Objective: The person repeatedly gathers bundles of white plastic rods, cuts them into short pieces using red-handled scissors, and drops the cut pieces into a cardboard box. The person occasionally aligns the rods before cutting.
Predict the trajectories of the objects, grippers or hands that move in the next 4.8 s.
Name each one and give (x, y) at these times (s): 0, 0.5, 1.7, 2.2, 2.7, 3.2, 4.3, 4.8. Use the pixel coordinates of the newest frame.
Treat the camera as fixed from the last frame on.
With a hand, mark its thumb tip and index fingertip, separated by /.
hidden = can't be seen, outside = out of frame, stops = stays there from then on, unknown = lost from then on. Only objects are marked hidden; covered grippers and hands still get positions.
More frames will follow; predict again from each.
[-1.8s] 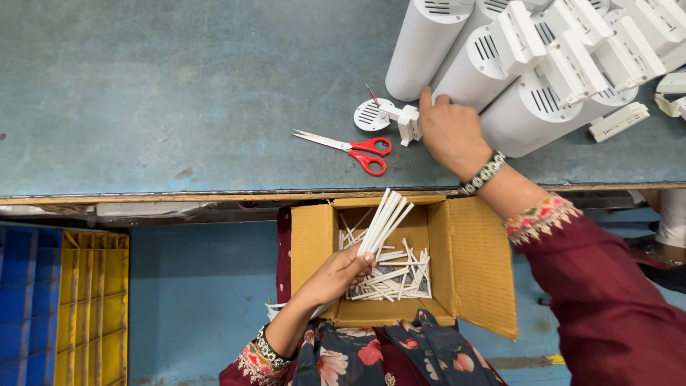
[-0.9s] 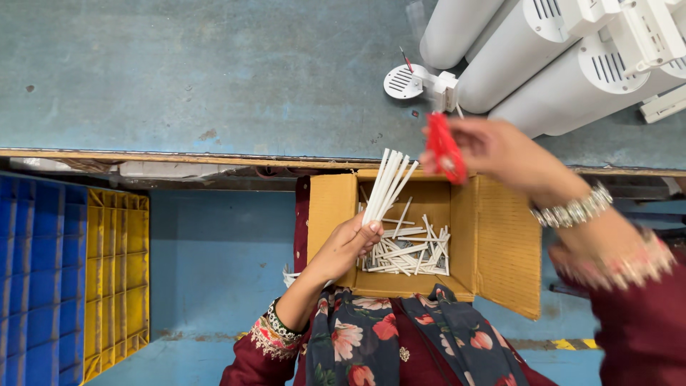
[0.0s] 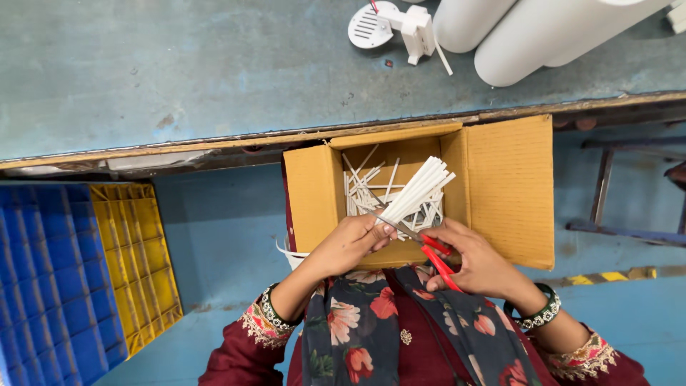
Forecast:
red-handled scissors: (418, 238) (421, 245) (422, 250) (417, 251) (417, 253) (415, 251) (323, 59) (323, 59)
bundle of long white rods: (370, 228) (368, 232) (374, 244) (372, 247) (371, 248) (346, 259) (338, 254) (334, 255)
single short white rod: (443, 58) (443, 58) (443, 58) (443, 58) (443, 58) (443, 58) hidden (439, 78)
left hand: (388, 225)/(390, 239) (387, 229)/(389, 246) (396, 236)/(394, 253) (397, 241)/(390, 258) (396, 248)/(391, 262) (394, 245)/(387, 258) (384, 213)/(387, 227) (367, 200)/(376, 211)
right hand: (428, 290)/(422, 237) (425, 279)/(427, 244) (421, 290)/(428, 254) (420, 293)/(425, 249) (422, 302)/(429, 261) (419, 292)/(422, 256) (425, 49)/(433, 46) (458, 102)/(473, 99)

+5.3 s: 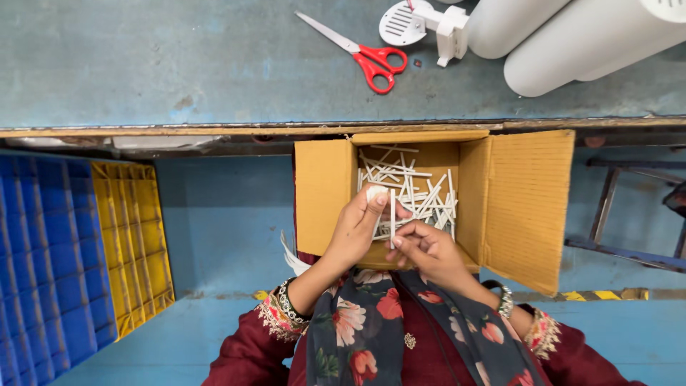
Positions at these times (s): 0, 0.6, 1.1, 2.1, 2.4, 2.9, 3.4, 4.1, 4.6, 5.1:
bundle of long white rods: (345, 244) (350, 246) (358, 246) (369, 241) (371, 240) (378, 244) (377, 243) (364, 234) stops
single short white rod: (392, 219) (382, 224) hidden hidden hidden hidden hidden (457, 239) outside (418, 16)
left hand: (381, 195)/(393, 201) (385, 199)/(397, 203) (400, 215)/(412, 207) (384, 205)/(397, 203) (381, 232)/(380, 247) (388, 241)/(380, 262) (392, 241)/(389, 254) (381, 224)/(382, 239) (388, 227)/(386, 239) (389, 226)/(387, 237)
right hand: (399, 241)/(395, 243) (385, 243)/(379, 243) (383, 244)/(380, 219) (389, 213)/(377, 221) (391, 202)/(379, 221) (395, 203)/(386, 224) (398, 200)/(388, 220) (436, 231)/(440, 238) (478, 32)/outside (421, 27)/(429, 13)

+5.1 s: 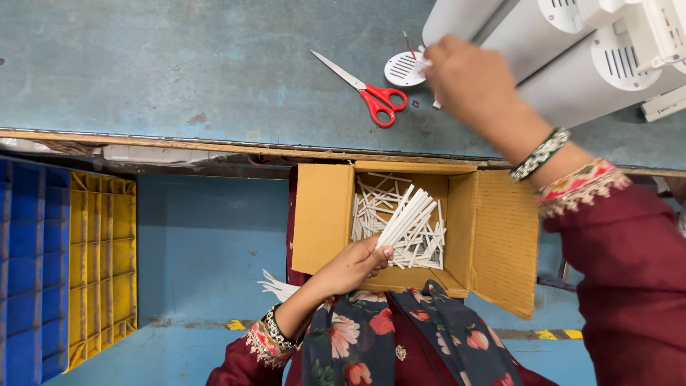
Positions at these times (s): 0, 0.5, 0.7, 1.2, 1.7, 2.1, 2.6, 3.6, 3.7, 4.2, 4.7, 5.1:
red-handled scissors: (363, 88) (369, 93) (366, 96) (464, 255) (435, 277) (421, 283) (422, 283) (419, 286) stops
bundle of long white rods: (368, 255) (367, 256) (367, 256) (367, 253) (372, 263) (372, 274) (370, 273) (372, 285) stops
left hand: (391, 248)/(387, 259) (391, 248)/(388, 259) (391, 246)/(388, 258) (386, 244)/(383, 258) (392, 259)/(393, 263) (395, 272)/(379, 287) (390, 269)/(389, 284) (397, 289)/(395, 302) stops
right hand: (428, 74)/(435, 63) (388, 122)/(392, 93) (381, 128)/(377, 110) (453, 297)/(450, 262) (447, 324)/(436, 273) (434, 327)/(423, 278) (426, 312)/(423, 281) (419, 327)/(422, 284) (420, 321)/(422, 283) (414, 326)/(420, 281) (416, 330)/(420, 283) (418, 328)/(422, 286)

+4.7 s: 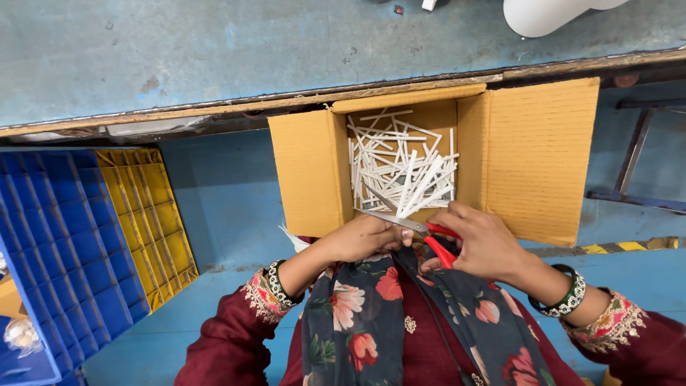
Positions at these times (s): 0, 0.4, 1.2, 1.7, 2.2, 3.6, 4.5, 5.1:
red-handled scissors: (422, 228) (423, 231) (424, 232) (427, 228) (369, 29) (326, 24) stops
bundle of long white rods: (375, 233) (371, 232) (359, 239) (346, 242) (341, 235) (333, 236) (332, 225) (364, 214)
single short white rod: outside outside outside outside outside outside (450, 172) (408, 188)
left hand: (408, 233)/(402, 246) (403, 231)/(396, 248) (405, 232)/(398, 247) (400, 226)/(395, 239) (404, 204)/(402, 214) (401, 204)/(399, 216) (391, 163)/(396, 175) (420, 164)/(429, 169)
right hand: (423, 273)/(428, 224) (425, 272)/(430, 227) (427, 274)/(433, 229) (433, 259)/(431, 220) (403, 54)/(393, 21) outside (435, 194)/(425, 185) (405, 209)/(399, 201)

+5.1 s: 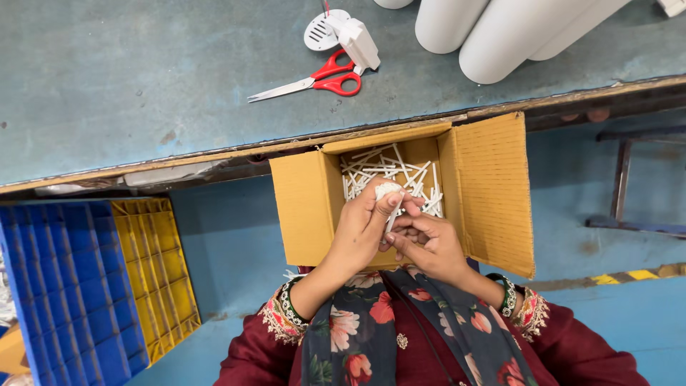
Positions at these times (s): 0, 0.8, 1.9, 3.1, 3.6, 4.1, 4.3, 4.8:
bundle of long white rods: (349, 242) (357, 246) (373, 236) (382, 241) (380, 242) (362, 230) (363, 227) (367, 236)
single short white rod: (392, 218) hidden hidden hidden hidden (406, 219) (479, 255) outside
left hand: (394, 193)/(405, 198) (406, 205)/(412, 209) (374, 225)/(381, 224) (390, 232)/(391, 249) (392, 235)/(388, 248) (374, 223)/(375, 236) (374, 222)/(375, 235) (383, 228)/(386, 239)
right hand: (392, 238)/(387, 231) (391, 242)/(392, 231) (399, 198)/(394, 220) (403, 192)/(400, 218) (401, 190)/(398, 214) (406, 219)/(390, 216) (470, 273)/(462, 261) (393, 22)/(401, 5)

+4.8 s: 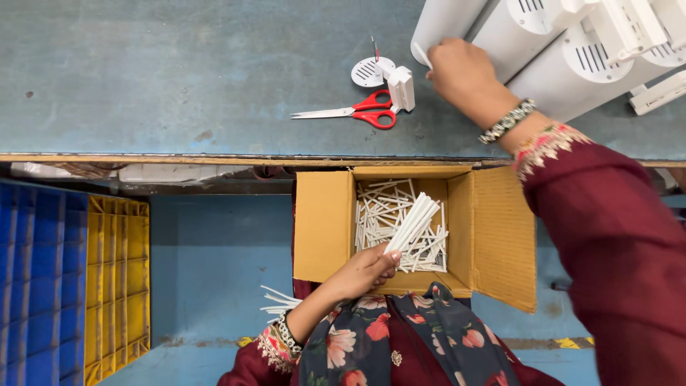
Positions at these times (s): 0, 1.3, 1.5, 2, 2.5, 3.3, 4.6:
red-handled scissors: (352, 112) (402, 129) (413, 133) (442, 278) (431, 279) (437, 292) (439, 294)
bundle of long white rods: (379, 259) (368, 261) (372, 257) (385, 265) (389, 275) (386, 280) (391, 289)
single short white rod: (423, 56) (429, 92) (429, 92) (429, 92) hidden hidden hidden
left hand: (397, 254)/(397, 264) (389, 243)/(385, 258) (385, 246)/(383, 259) (398, 260)/(402, 263) (405, 273)/(400, 280) (398, 277)/(404, 293) (407, 288)/(407, 305)

